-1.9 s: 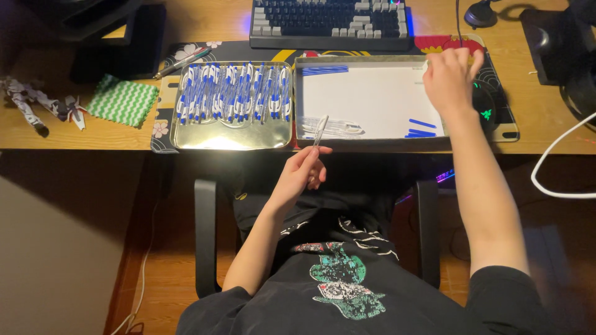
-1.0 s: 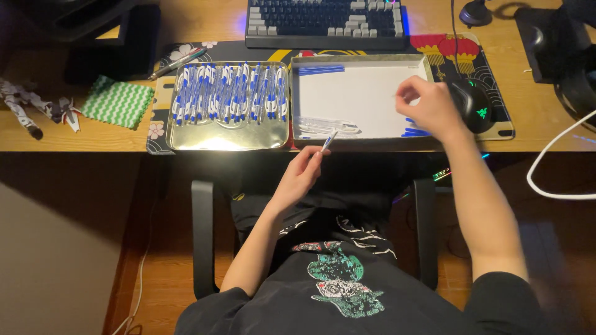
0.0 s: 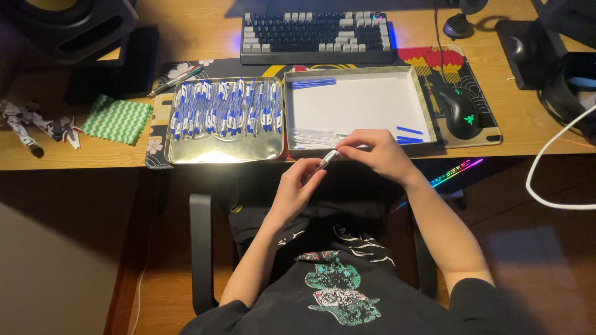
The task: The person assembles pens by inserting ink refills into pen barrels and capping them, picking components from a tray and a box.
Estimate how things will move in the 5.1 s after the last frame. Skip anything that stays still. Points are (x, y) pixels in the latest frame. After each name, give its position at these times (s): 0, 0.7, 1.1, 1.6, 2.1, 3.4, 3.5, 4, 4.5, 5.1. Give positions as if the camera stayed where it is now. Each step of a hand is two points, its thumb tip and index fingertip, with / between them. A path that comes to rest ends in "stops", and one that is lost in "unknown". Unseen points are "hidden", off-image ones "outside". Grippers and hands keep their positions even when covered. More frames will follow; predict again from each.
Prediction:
clear pen barrel with white clip: (325, 162) (325, 163) (322, 162) (315, 156) (315, 154) (318, 158) (318, 159) (315, 159) stops
thin blue ink refill: hidden hidden hidden hidden hidden (349, 108) (349, 103) (339, 114) (352, 138) (344, 144)
left hand: (324, 172)/(324, 162) (324, 172)/(322, 161) (323, 171)/(320, 160) (316, 165)/(316, 156) (314, 164)/(315, 156) (318, 168)/(315, 161) (319, 169)/(315, 163) (318, 168)/(313, 161) (313, 168)/(314, 151) (312, 170)/(319, 150)
right hand: (341, 150)/(336, 147) (341, 151)/(338, 148) (335, 151)/(331, 149) (325, 113)/(325, 92) (315, 116)/(327, 90) (367, 112)/(372, 113) (361, 114)/(373, 113) (355, 143)/(345, 135) (382, 127)/(364, 132) (375, 127)/(357, 134)

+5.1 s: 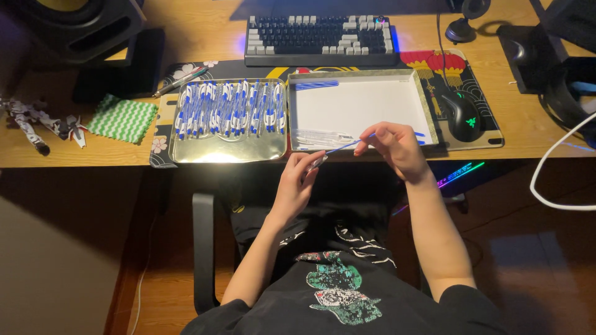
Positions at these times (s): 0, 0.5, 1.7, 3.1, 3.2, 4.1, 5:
clear pen barrel with white clip: (318, 163) (318, 164) (320, 166) (320, 178) (324, 177) (317, 176) (328, 179)
thin blue ink refill: (348, 145) (348, 147) (335, 155) hidden hidden hidden hidden
blue pen plunger cap: (419, 134) (419, 134) (419, 134) (347, 176) (342, 172) (338, 168) (347, 176)
left hand: (316, 170)/(323, 151) (317, 171)/(326, 152) (321, 172)/(321, 149) (331, 180)/(336, 167) (332, 180)/(338, 167) (331, 175)/(332, 166) (334, 183)/(338, 174)
right hand: (379, 128)/(361, 136) (373, 130)/(357, 138) (358, 134)/(349, 125) (354, 168)/(354, 158) (348, 167)/(349, 157) (342, 167)/(340, 162) (358, 165)/(357, 142)

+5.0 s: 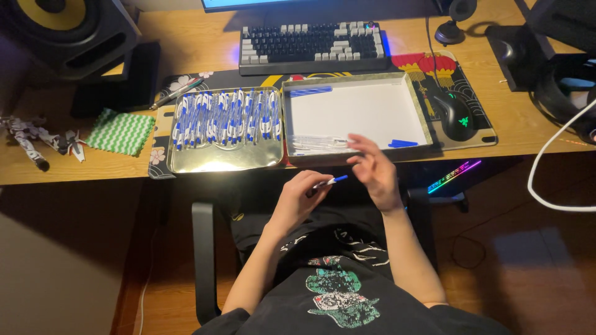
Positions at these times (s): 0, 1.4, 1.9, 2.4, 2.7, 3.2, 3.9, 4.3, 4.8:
clear pen barrel with white clip: (324, 183) (324, 174) (333, 181) (332, 181) (312, 165) (198, 102) hidden hidden hidden
blue pen plunger cap: (341, 179) (336, 167) (329, 164) (323, 160) (319, 158) hidden hidden hidden hidden
left hand: (330, 187)/(333, 178) (326, 180)/(329, 170) (329, 182)/(333, 175) (329, 184)/(330, 177) (312, 173)/(313, 162) (206, 105)/(197, 96) (309, 144)/(307, 143) (313, 148)/(308, 144) (313, 140)/(311, 132)
right hand: (352, 167)/(351, 145) (366, 152)/(348, 159) (328, 188)/(318, 151) (339, 166)/(325, 150) (342, 177)/(330, 149) (361, 153)/(353, 144) (371, 150)/(362, 148) (393, 124)/(382, 122) (387, 97)/(396, 91)

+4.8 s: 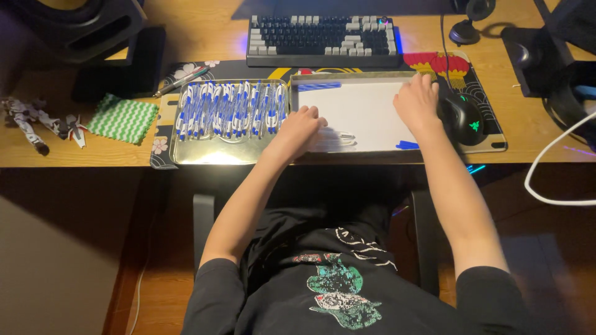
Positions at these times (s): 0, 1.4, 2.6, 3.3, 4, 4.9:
clear pen barrel with white clip: (332, 136) (346, 170) (333, 166) (330, 165) (315, 155) (319, 160)
left hand: (319, 137)/(318, 128) (333, 181)/(337, 170) (326, 175)/(333, 162) (322, 173)/(330, 162) (314, 169)/(316, 157) (319, 173)/(319, 159)
right hand: (397, 96)/(407, 90) (376, 120)/(378, 111) (353, 161)/(344, 156) (350, 141)/(340, 138) (343, 98)/(338, 95) (358, 112)/(364, 111)

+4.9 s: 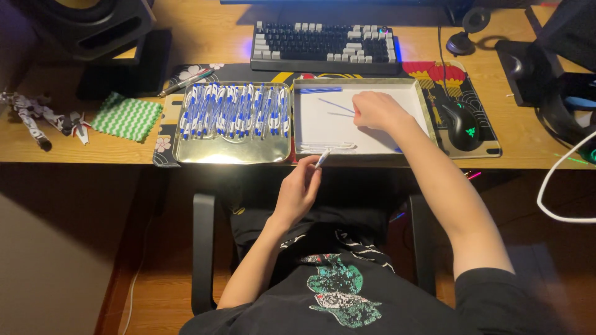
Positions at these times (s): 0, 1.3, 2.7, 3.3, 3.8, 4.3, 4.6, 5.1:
clear pen barrel with white clip: (320, 160) (322, 166) (313, 182) (312, 181) (316, 182) (322, 179) stops
thin blue ink refill: (337, 105) (355, 117) (344, 165) (345, 165) (338, 171) hidden hidden hidden
left hand: (319, 173)/(320, 159) (323, 173)/(326, 163) (328, 182)/(327, 173) (325, 178)/(325, 172) (330, 181)/(330, 173) (328, 182)/(333, 168) stops
right hand: (358, 116)/(363, 115) (376, 119)/(376, 122) (365, 148)/(362, 148) (360, 156)/(357, 155) (354, 162)/(348, 161) (397, 141)/(399, 134) (403, 153)/(402, 148) (403, 153)/(406, 146)

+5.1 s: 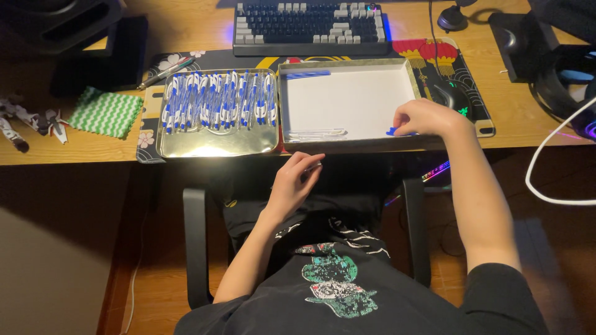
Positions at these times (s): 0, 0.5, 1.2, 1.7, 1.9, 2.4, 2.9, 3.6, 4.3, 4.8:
clear pen barrel with white clip: (313, 167) (310, 167) (312, 169) (304, 170) (304, 171) (306, 173) (304, 173) (319, 163) (335, 173) (327, 166)
blue pen plunger cap: (394, 129) (383, 118) (330, 160) (325, 161) (324, 163) (326, 165) (325, 165) (332, 159) (333, 163) (334, 166)
left hand: (320, 169)/(325, 157) (319, 169)/(322, 154) (323, 169)/(326, 159) (317, 165)/(322, 159) (319, 167)/(321, 161) (322, 169)/(323, 164) (320, 169)/(321, 163) (315, 167)/(318, 159) (328, 176)/(333, 172) (324, 169)/(325, 162)
right hand: (395, 136)/(398, 128) (379, 112)/(378, 98) (330, 154)/(334, 145) (329, 158)/(330, 153) (328, 158)/(330, 155) (331, 156)/(332, 155) (330, 160)/(332, 157) (337, 156)/(339, 152) (328, 187)/(334, 130) (331, 188)/(338, 126)

